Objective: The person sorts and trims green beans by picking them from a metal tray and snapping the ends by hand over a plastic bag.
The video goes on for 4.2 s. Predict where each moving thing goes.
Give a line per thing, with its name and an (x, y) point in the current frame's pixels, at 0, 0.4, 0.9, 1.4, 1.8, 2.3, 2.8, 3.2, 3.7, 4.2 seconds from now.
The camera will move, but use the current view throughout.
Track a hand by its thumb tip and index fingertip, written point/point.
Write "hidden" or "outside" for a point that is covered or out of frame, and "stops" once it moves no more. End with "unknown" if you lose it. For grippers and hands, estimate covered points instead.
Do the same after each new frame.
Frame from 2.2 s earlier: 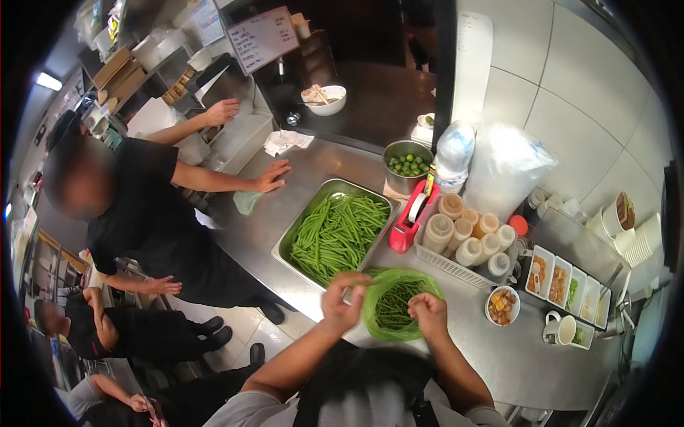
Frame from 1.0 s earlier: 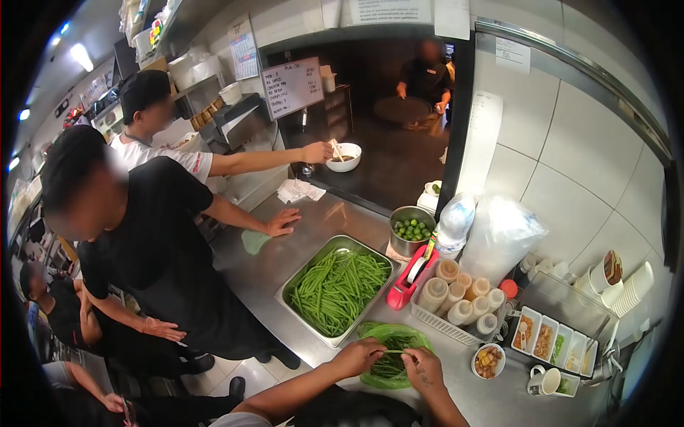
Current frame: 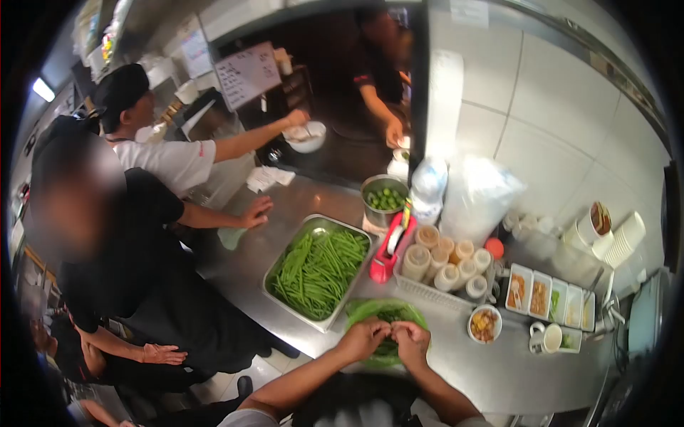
green bean: (390, 326) (381, 324) (378, 326) (394, 331) (296, 283) hidden hidden hidden hidden hidden
left hand: (387, 333)/(389, 329) (381, 325)/(385, 325) (369, 312)/(375, 310) (383, 334)/(388, 331) (301, 284)/(300, 279) (364, 322)/(367, 316) (394, 340)/(399, 328) (402, 347)/(402, 339) (387, 348)/(388, 343) (384, 345)/(386, 338)
right hand: (396, 327)/(392, 325) (414, 314)/(407, 311) (388, 336)/(384, 333) (399, 324)/(398, 328) (388, 337)/(391, 336) (399, 322)/(399, 318) (402, 342)/(407, 341) (402, 344)/(406, 339) (396, 346)/(396, 343) (396, 342)/(395, 339)

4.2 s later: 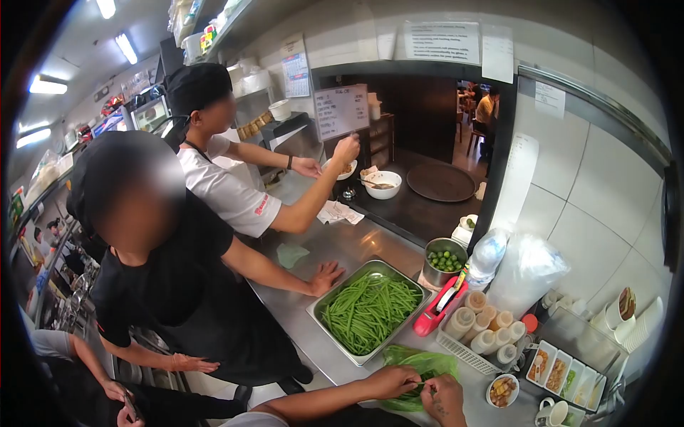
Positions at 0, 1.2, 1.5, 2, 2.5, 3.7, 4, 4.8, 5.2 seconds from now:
green bean: (421, 384) (416, 369) (420, 382) (374, 334) hidden hidden hidden hidden hidden
green bean: hidden hidden hidden hidden (416, 378) (439, 377) (439, 376) (426, 373) (379, 339)
left hand: (414, 388)/(417, 382) (408, 358)/(410, 353) (414, 385)/(422, 379) (374, 340)/(377, 332) (409, 377)/(416, 368) (429, 381)/(433, 376) (428, 379)/(431, 376) (420, 366)/(425, 363) (406, 373)/(412, 366)
right hand: (427, 386)/(427, 384) (423, 377)/(420, 379) (419, 384)/(421, 379) (410, 390)/(415, 383) (419, 387)/(423, 380) (446, 383)/(448, 379) (444, 378)/(447, 375) (429, 380)/(429, 382) (427, 380)/(429, 379)

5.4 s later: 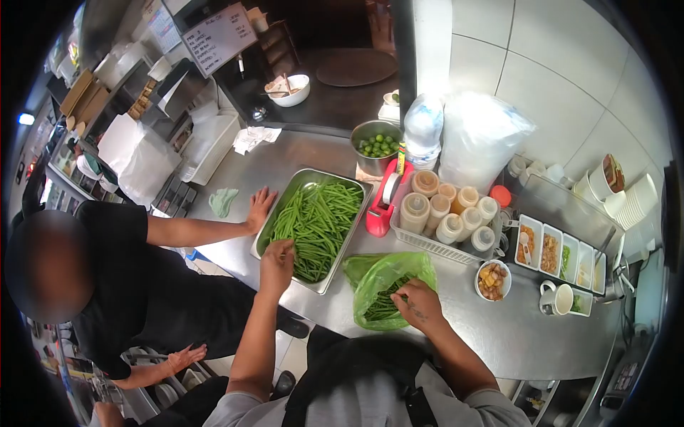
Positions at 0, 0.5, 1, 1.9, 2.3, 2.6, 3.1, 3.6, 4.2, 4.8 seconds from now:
green bean: hidden hidden (389, 291) (381, 288) (375, 284) (386, 293) hidden hidden hidden hidden
left hand: (292, 250)/(291, 244) (390, 308)/(396, 297) (386, 288)/(388, 285) (379, 282)/(384, 281) (350, 263)/(360, 263) (372, 287)/(377, 281) (314, 225)/(314, 212) (392, 308)/(399, 292) (362, 305)/(350, 262) (361, 301)/(351, 263)
right hand: (396, 297)/(400, 291) (400, 293)/(402, 288) (391, 299)/(394, 291) (405, 280)/(404, 279) (395, 300)/(389, 302) (395, 301)/(394, 303) (398, 300)/(400, 294) (398, 303)/(400, 289) (419, 306)/(432, 291) (428, 289)/(436, 270)

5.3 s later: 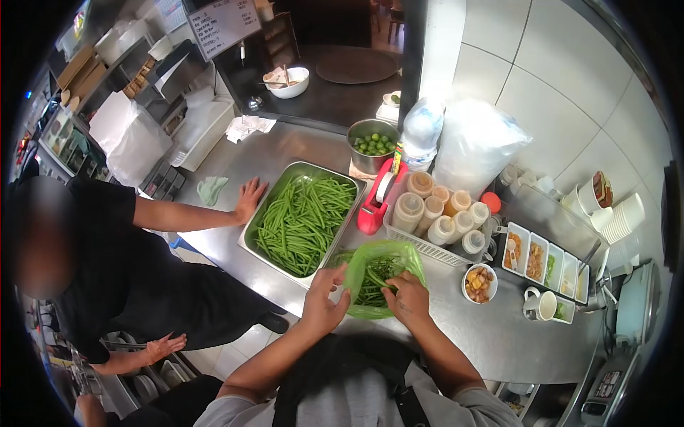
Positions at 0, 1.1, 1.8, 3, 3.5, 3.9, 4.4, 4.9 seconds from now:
green bean: (378, 281) (385, 287) (353, 267) hidden hidden hidden hidden hidden
left hand: (348, 291)/(342, 262) (375, 296)/(382, 284) (349, 260)/(357, 258) (309, 249)/(307, 234) (374, 287)/(378, 277) (367, 278)/(369, 272) (370, 281)/(372, 276) (377, 286)/(380, 279)
right hand: (386, 292)/(390, 283) (392, 293)/(394, 287) (391, 288)/(391, 285) (392, 286)/(392, 277) (384, 293)/(390, 287) (402, 286)/(403, 281) (408, 286)/(408, 281) (413, 289)/(411, 285)

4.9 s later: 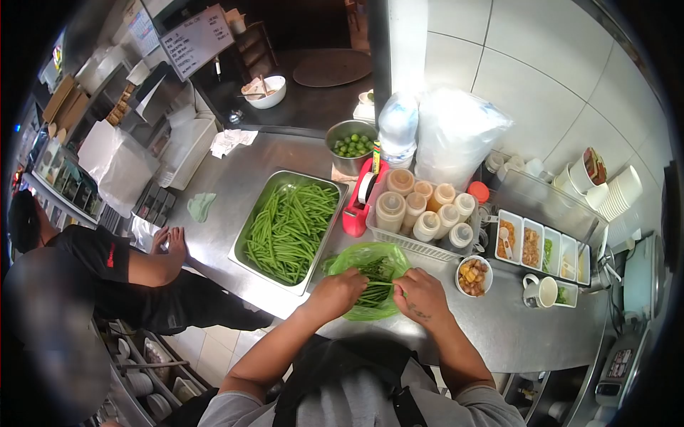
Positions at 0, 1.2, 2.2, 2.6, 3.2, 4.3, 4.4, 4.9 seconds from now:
green bean: (381, 284) (360, 280) hidden hidden hidden hidden hidden hidden
left hand: (363, 290)/(366, 282) (350, 276)/(357, 271) (356, 301)/(362, 290) (367, 294)/(372, 283) (372, 290)/(372, 283) (366, 296)/(373, 287) (355, 287)/(362, 275) (337, 270)/(343, 263)
right hand: (400, 289)/(398, 286) (373, 292)/(374, 296) (381, 286)/(385, 283) (375, 293)/(376, 283) (388, 277)/(387, 275) (375, 287)/(381, 287) (376, 288)/(380, 286) (369, 292)/(371, 279)

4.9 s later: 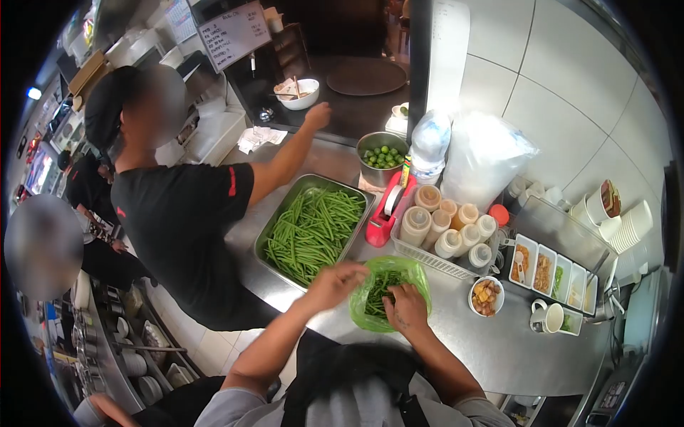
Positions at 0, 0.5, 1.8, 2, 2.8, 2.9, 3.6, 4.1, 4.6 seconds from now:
green bean: hidden (383, 291) (387, 290) (362, 285) (387, 291) (386, 292) hidden hidden hidden
left hand: (360, 278)/(366, 272) (373, 294)/(375, 281) (371, 291)/(375, 287) (361, 286)/(365, 282) (374, 296)/(376, 287) (373, 298)/(374, 288) (336, 247)/(336, 239) (364, 301)/(364, 291) (427, 402)/(440, 395)
right hand: (386, 302)/(389, 290) (378, 296)/(382, 291) (403, 287)/(398, 284) (407, 285)/(405, 275) (398, 288)/(395, 290) (402, 283)/(398, 286) (383, 312)/(386, 289) (389, 299)/(391, 296) (386, 302)/(384, 291)

